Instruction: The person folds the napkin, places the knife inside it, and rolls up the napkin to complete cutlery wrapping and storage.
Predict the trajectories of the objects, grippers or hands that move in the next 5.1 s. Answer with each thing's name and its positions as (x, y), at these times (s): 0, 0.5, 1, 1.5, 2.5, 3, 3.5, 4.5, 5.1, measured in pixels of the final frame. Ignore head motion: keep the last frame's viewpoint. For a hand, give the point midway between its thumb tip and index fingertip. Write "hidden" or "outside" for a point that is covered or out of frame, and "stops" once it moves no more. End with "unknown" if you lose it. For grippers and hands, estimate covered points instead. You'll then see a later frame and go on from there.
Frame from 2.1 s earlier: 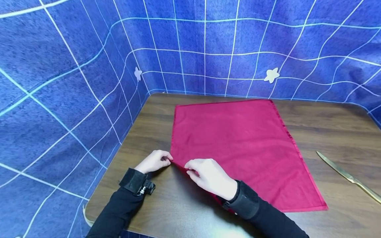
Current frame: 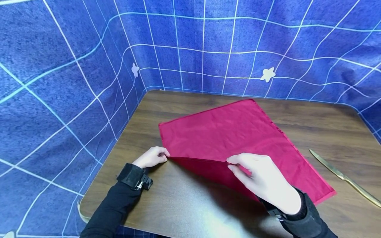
red satin napkin: (235, 147) (234, 149) (234, 150) (235, 151) (240, 156) (237, 156) (241, 155) (246, 146) (234, 145)
left hand: (163, 159) (163, 158) (162, 157) (162, 157) (152, 159) (147, 162) (144, 163) (140, 161) (141, 161)
right hand: (222, 168) (233, 166) (247, 165) (276, 158) unknown

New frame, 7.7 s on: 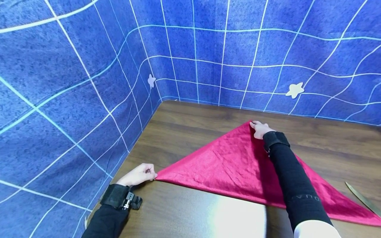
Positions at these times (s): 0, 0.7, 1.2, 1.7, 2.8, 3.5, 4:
red satin napkin: (245, 169) (246, 169) (246, 170) (243, 171) (240, 177) (247, 176) (253, 172)
left hand: (150, 177) (149, 180) (148, 186) unknown
right hand: (249, 128) (249, 127) (248, 133) (244, 137) (242, 140) (250, 142) (289, 168)

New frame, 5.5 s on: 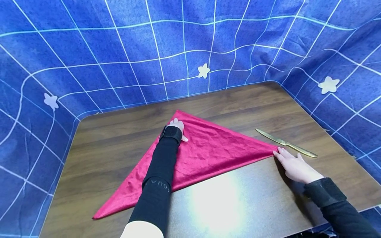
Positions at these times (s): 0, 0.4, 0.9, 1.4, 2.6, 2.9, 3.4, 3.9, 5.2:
red satin napkin: (193, 151) (192, 150) (191, 151) (185, 148) (185, 150) (185, 150) (186, 150) (186, 148) (186, 145)
left hand: (180, 135) (179, 134) (183, 136) (180, 185) (118, 204) (100, 208) (124, 195) (125, 194) (83, 200)
right hand: (276, 159) (275, 160) (252, 156) (192, 179) (235, 168) (254, 164) (239, 161) (235, 161) (280, 151)

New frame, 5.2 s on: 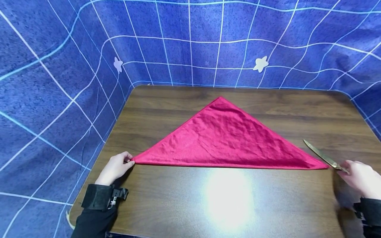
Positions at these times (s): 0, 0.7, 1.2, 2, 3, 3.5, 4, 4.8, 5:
gold table knife: (336, 165) (336, 166) (330, 155) (233, 156) (223, 164) (224, 163) (224, 164) (223, 174) (223, 174)
right hand: (337, 171) (342, 174) (334, 163) (240, 157) (230, 163) (230, 163) (231, 163) (228, 154) (223, 151)

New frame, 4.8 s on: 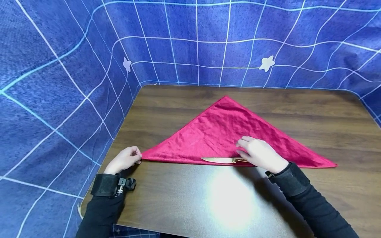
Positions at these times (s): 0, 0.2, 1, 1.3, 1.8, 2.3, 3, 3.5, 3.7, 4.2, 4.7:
red satin napkin: (228, 135) (228, 135) (234, 133) (235, 134) (236, 134) (234, 127) (240, 134) stops
left hand: (136, 157) (137, 151) (180, 131) (189, 135) (194, 137) (192, 140) (198, 158) (203, 168) (203, 169) unknown
right hand: (233, 152) (229, 148) (198, 139) (191, 141) (198, 141) (227, 139) (263, 150) (263, 158) (264, 160) (263, 163) (235, 162)

